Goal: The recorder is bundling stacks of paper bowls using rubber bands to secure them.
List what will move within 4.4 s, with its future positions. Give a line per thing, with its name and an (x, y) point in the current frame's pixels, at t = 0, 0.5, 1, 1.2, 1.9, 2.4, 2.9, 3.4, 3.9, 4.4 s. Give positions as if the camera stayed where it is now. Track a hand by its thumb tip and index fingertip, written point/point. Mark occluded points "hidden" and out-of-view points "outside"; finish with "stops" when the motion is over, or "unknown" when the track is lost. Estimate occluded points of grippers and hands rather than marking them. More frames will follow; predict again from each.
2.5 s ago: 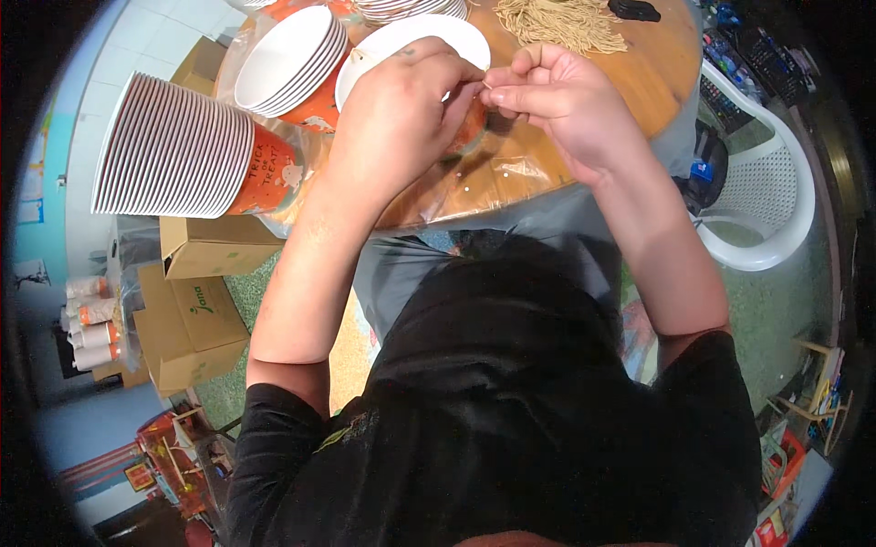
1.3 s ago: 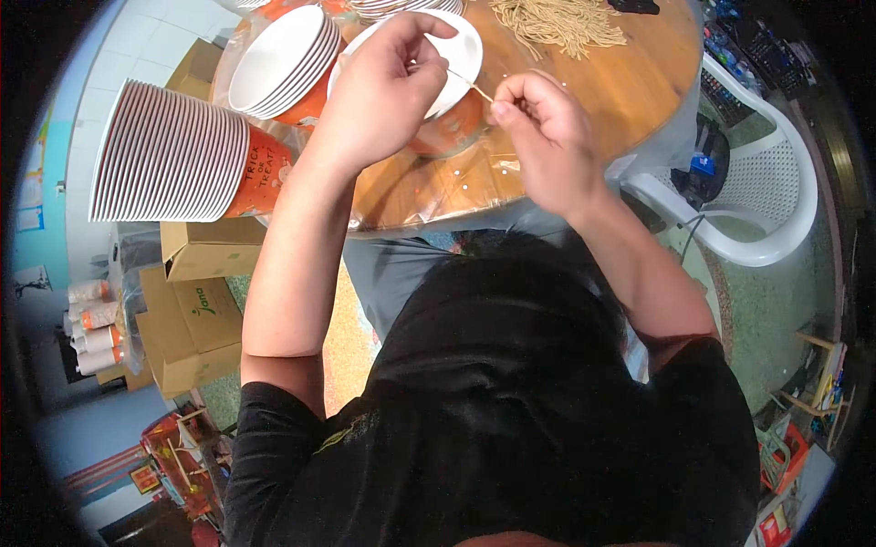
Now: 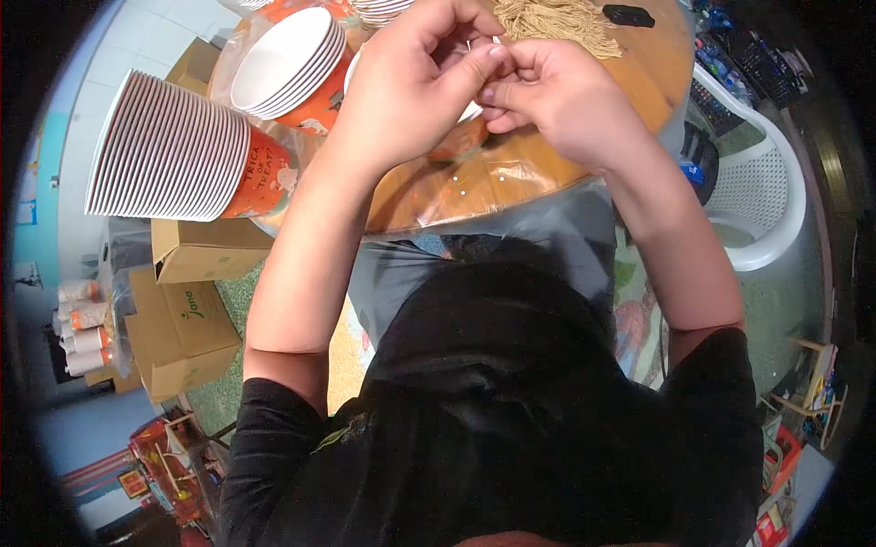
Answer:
orange paper bucket: (445, 103) (445, 103) (445, 103) (445, 103) (445, 103) (445, 103) (445, 103) (391, 92) (425, 54) outside
tan string: (490, 49) (494, 78) (493, 84) (494, 85) (483, 100) (474, 108) (466, 121) (461, 143) (420, 129) (440, 43)
left hand: (494, 56)/(485, 38) (481, 100)/(492, 67) (505, 96)/(503, 65) (501, 97)/(497, 68) (485, 88)/(492, 87) (473, 97)/(476, 101) (472, 100)/(478, 104) (445, 101)/(442, 105) (425, 146)/(414, 118) (455, 98)/(401, 42)
right hand: (477, 88)/(475, 93) (512, 85)/(497, 85) (517, 96)/(504, 89) (509, 100)/(503, 93) (487, 102)/(492, 94) (483, 112)/(495, 103) (482, 114)/(492, 111) (482, 138)/(492, 131) (527, 117)/(547, 84) unknown

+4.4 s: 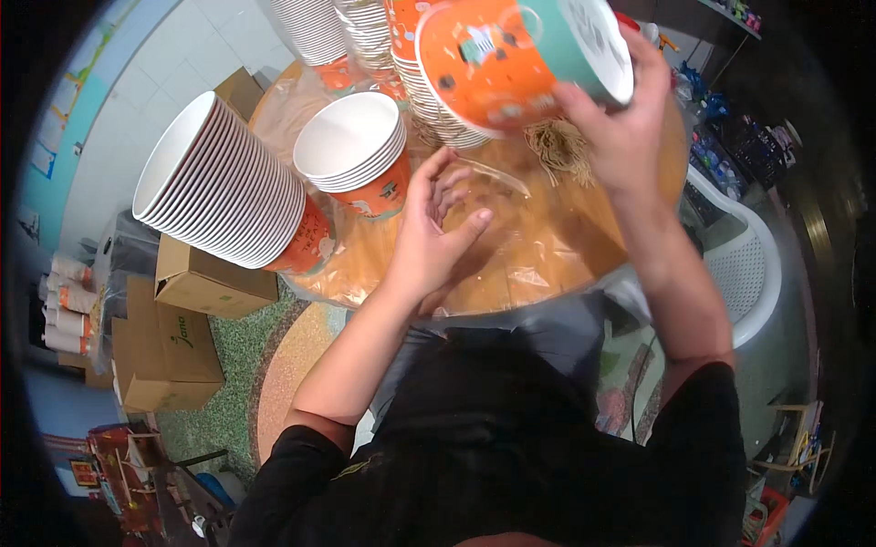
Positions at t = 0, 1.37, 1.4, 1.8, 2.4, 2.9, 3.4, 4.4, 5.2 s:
orange paper bucket: (520, 66) (408, 57) (408, 57) (408, 57) (408, 57) (408, 57) (408, 57) hidden hidden
orange paper bucket: (348, 134) (348, 134) (348, 134) (339, 139) (344, 140) (321, 116) (465, 222) (438, 208) (438, 208)
tan string: hidden hidden hidden hidden hidden hidden hidden (541, 175) (499, 255)
left hand: (490, 212)/(451, 153) (442, 221)/(420, 196) (433, 213)/(410, 191) (393, 209)/(345, 182) (376, 195)/(344, 174) (377, 199)/(347, 172) (480, 295)/(457, 261) (467, 309)/(464, 298) (477, 315)/(482, 295)
right hand: (560, 76)/(608, 29) (360, 154)/(362, 123) (362, 172)/(364, 149) (368, 167)/(373, 158) (357, 168)/(362, 169) (346, 94)/(349, 92) (505, 257)/(507, 252) (540, 199)/(550, 209) (491, 296)/(485, 309)

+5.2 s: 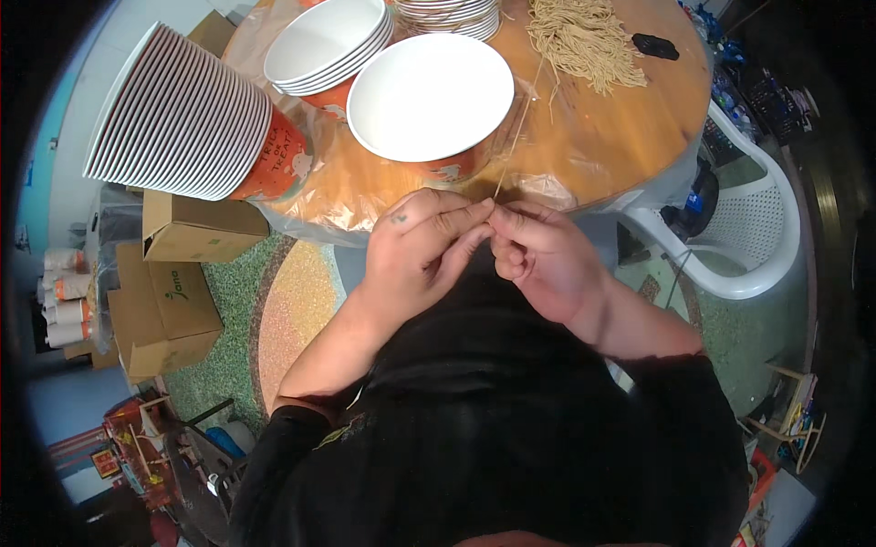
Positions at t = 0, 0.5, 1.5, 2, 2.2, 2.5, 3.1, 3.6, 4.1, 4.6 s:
tan string: (509, 157) (513, 153) (465, 211) (514, 164) (516, 165) (477, 195) (473, 175) (475, 196) (473, 191) (475, 170)
left hand: (482, 230)/(489, 205) (455, 208)/(453, 205) (460, 215)/(455, 194) (455, 223)/(450, 220) (438, 218)/(427, 199) (410, 172)/(416, 136) (443, 181)/(469, 143) (440, 197)/(465, 181) (445, 192)/(461, 172) (448, 147)/(454, 139)
right hand: (498, 207)/(491, 223) (516, 198)/(510, 187) (489, 207)/(492, 204) (469, 223)/(473, 214) (477, 221)/(482, 218) (481, 208)/(486, 209) (476, 177)/(473, 182) (477, 202)/(474, 207) (478, 195)/(477, 199) (477, 175)/(479, 178)

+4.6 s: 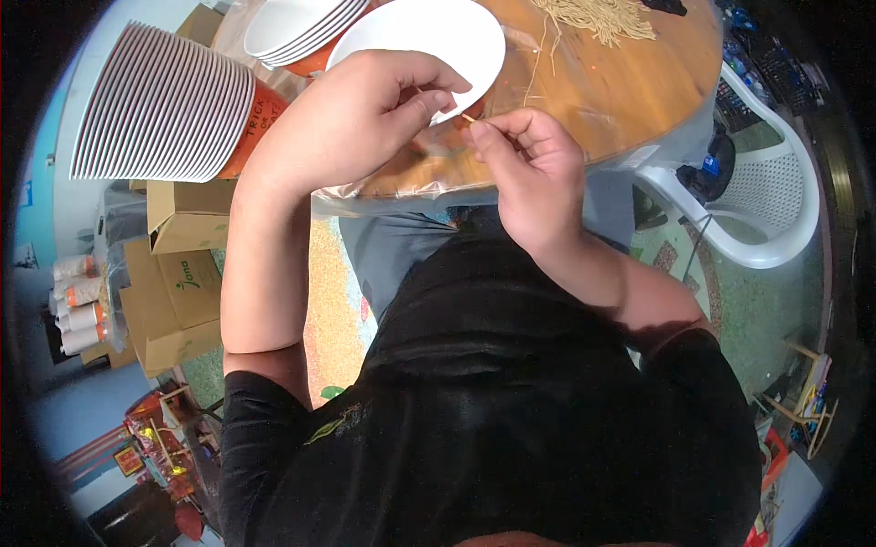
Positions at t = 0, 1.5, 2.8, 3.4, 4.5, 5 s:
tan string: (472, 120) (473, 113) (464, 82) (443, 96) (443, 70) (460, 61)
left hand: (441, 97)/(448, 90) (462, 117)/(444, 122) (432, 96)/(447, 78) (441, 87)/(433, 70) (454, 84)/(442, 82) (446, 79)/(439, 81)
right hand: (474, 125)/(477, 129) (462, 118)/(460, 121) (499, 64)/(504, 54) (457, 60)/(466, 42) (456, 49)/(457, 29) (458, 107)/(470, 87)

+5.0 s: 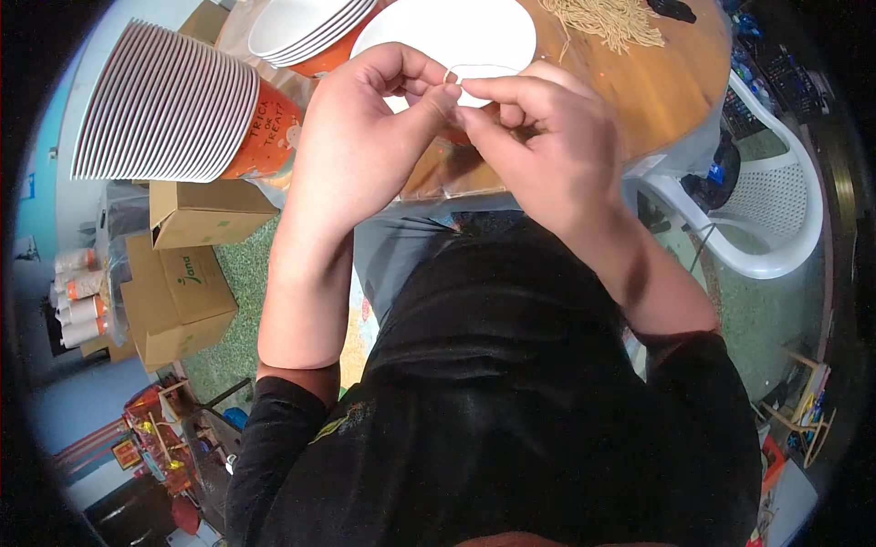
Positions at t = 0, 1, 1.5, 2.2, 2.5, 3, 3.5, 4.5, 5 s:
tan string: (468, 68) (465, 76) (463, 79) (466, 79) (461, 75) (469, 86) (481, 92) (488, 94) (492, 108)
left hand: (454, 87)/(447, 88) (455, 84)/(451, 88) (457, 83)/(450, 86) (456, 83)/(449, 80) (455, 81)/(449, 80) (460, 90)/(447, 71) (478, 116)/(464, 102) (481, 105)/(472, 104) (471, 135)/(476, 120)
right hand: (465, 116)/(479, 96) (470, 109)/(478, 91) (474, 109)/(486, 85) (468, 118)/(482, 97) (467, 108)/(477, 80) (475, 87)/(467, 100) (494, 88)/(495, 109) (517, 61)/(516, 53) (527, 54)/(528, 49)

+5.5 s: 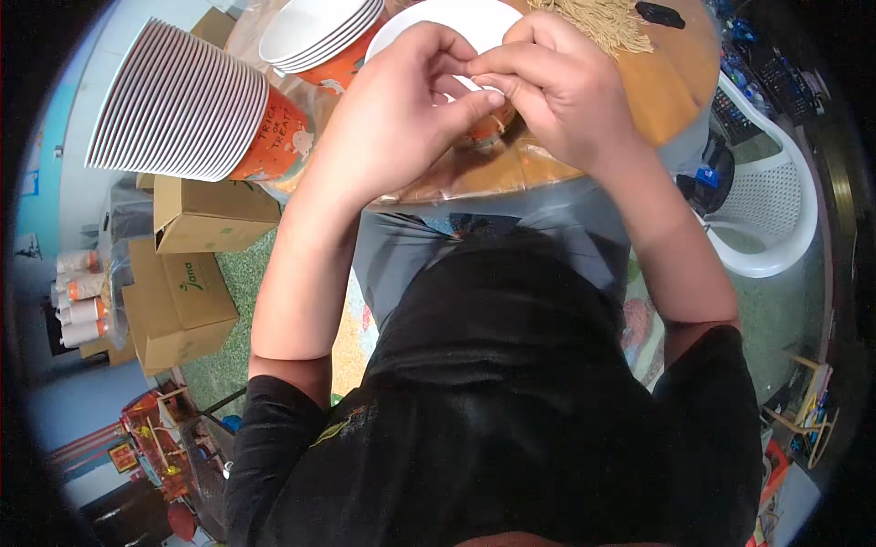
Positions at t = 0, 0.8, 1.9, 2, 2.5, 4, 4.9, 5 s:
tan string: (476, 82) (498, 73) (492, 75) (493, 73) (484, 70) (484, 72) (483, 63) (483, 63)
left hand: (487, 84)/(470, 64) (490, 72)/(486, 78) (488, 81)/(498, 38) (489, 74)/(498, 26) (471, 74)/(469, 73) (468, 64)/(479, 53) (474, 59)/(475, 45) (476, 59)/(477, 45)
right hand: (494, 76)/(480, 66) (492, 113)/(492, 101) (500, 86)/(502, 91) (501, 85)/(501, 96) (492, 83)/(494, 86) (499, 78)/(503, 74) stops

